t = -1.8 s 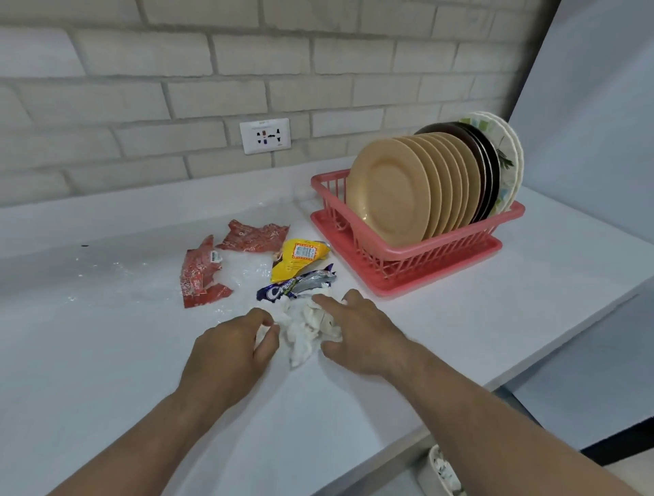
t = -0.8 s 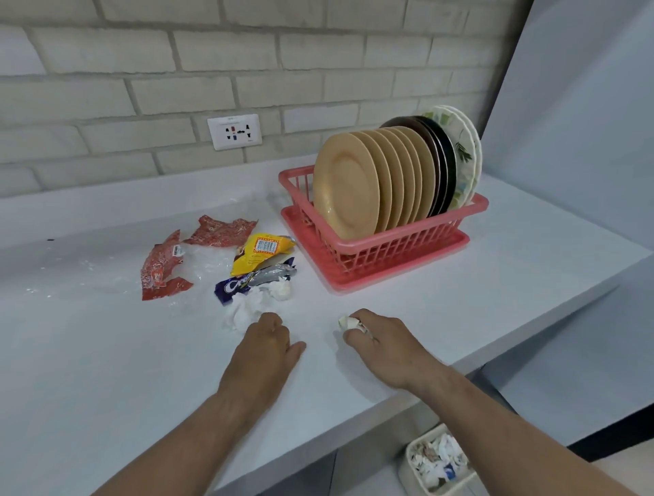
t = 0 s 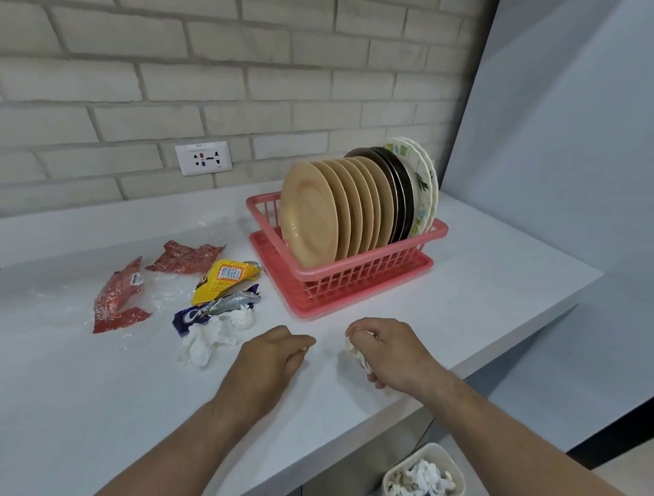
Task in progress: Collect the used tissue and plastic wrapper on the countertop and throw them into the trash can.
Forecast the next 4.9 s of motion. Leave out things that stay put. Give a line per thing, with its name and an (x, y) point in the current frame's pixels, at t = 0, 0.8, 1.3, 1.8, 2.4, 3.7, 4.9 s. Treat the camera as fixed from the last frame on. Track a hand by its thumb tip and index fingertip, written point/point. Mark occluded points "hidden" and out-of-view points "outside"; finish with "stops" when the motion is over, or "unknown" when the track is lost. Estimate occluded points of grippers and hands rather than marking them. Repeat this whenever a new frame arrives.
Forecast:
large soiled white tissue: (357, 353) (527, 369) (561, 437) outside (437, 482) (612, 479) hidden
left hand: (305, 353)/(314, 347) (467, 362)/(463, 374) (506, 430)/(508, 426) (448, 494)/(448, 487) (417, 492)/(412, 480) (577, 380)/(549, 358) (374, 330)/(359, 308)
right hand: (357, 333)/(344, 346) (489, 366)/(492, 383) (542, 444)/(536, 440) outside/(475, 495) (434, 491)/(429, 476) (580, 369)/(556, 341) (410, 328)/(397, 306)

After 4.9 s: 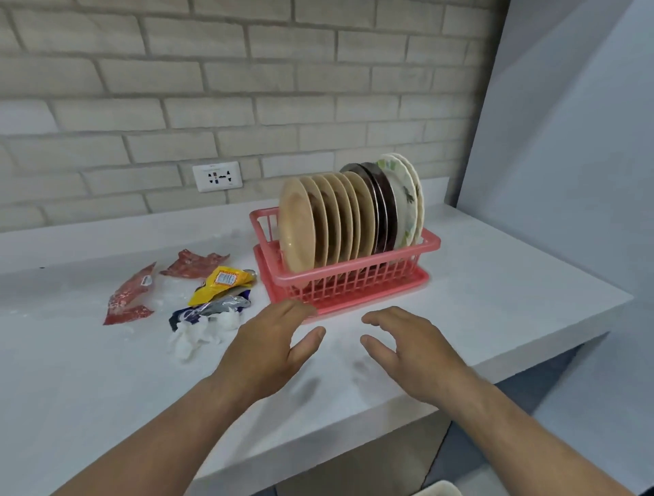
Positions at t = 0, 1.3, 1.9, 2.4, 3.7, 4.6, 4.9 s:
purple and silver wrapper: (212, 308) (212, 308) (205, 329) (259, 336) (349, 326) (438, 366) (506, 414)
yellow snack wrapper: (222, 283) (222, 283) (222, 283) (236, 279) (270, 290) (361, 355) (477, 402)
left hand: (321, 329)/(318, 311) (206, 350)/(191, 364) (141, 319)/(161, 332) (228, 286)/(216, 265) (269, 288)/(279, 297) (384, 342)/(360, 373) (482, 404)/(471, 424)
right hand: (362, 333)/(358, 312) (234, 313)/(234, 323) (202, 315)/(212, 317) (249, 321)/(242, 316) (335, 350)/(325, 292) (426, 352)/(431, 385) (520, 404)/(496, 395)

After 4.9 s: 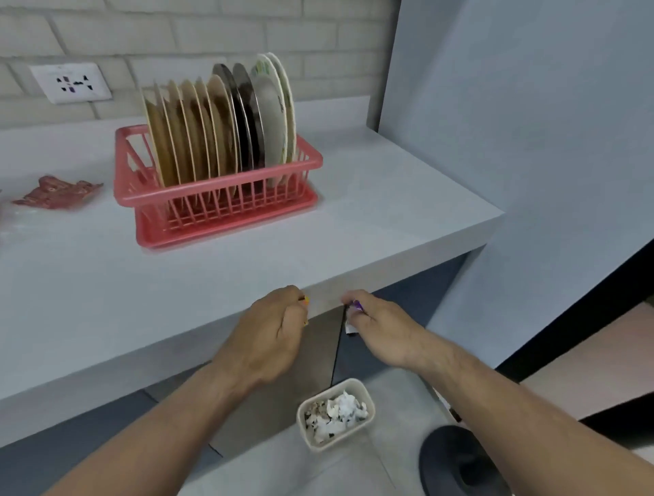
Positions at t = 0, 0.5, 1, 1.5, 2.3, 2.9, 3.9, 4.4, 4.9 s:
purple and silver wrapper: (354, 315) (388, 398) (368, 430) (349, 407) (347, 402) stops
yellow snack wrapper: (305, 305) (352, 388) (345, 413) (343, 418) (335, 421) stops
left hand: (298, 305)/(292, 323) (353, 390)/(353, 386) (343, 416)/(342, 409) (341, 419)/(343, 410) (335, 399)/(332, 396) (314, 282)/(318, 262) (134, 225)/(153, 205) outside outside
right hand: (353, 304)/(340, 299) (385, 399)/(384, 399) (367, 433)/(364, 432) (351, 411)/(347, 407) (354, 392)/(351, 388) (343, 283)/(338, 257) (194, 228)/(197, 206) (11, 232)/(26, 216) (7, 213)/(26, 203)

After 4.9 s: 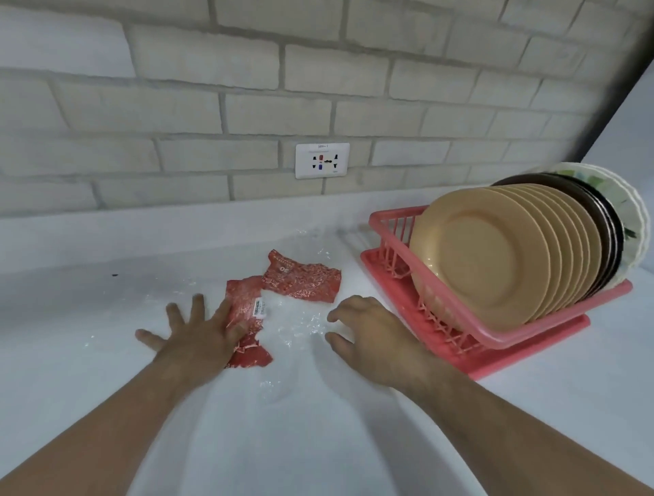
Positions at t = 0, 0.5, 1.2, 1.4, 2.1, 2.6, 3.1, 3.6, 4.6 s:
red and clear wrapper with label: (246, 319) (230, 307) (254, 296) (273, 304) (534, 398) outside outside outside outside
red and clear printed wrapper: (301, 279) (300, 298) (343, 356) (361, 369) (620, 416) outside outside outside outside
left hand: (241, 320)/(227, 296) (223, 290)/(225, 289) (233, 307)/(244, 303) (265, 299)/(280, 303) (527, 394)/(535, 399) outside outside outside outside
right hand: (327, 329)/(324, 309) (311, 319)/(297, 305) (361, 363)/(345, 339) (387, 360)/(374, 381) outside outside outside outside outside

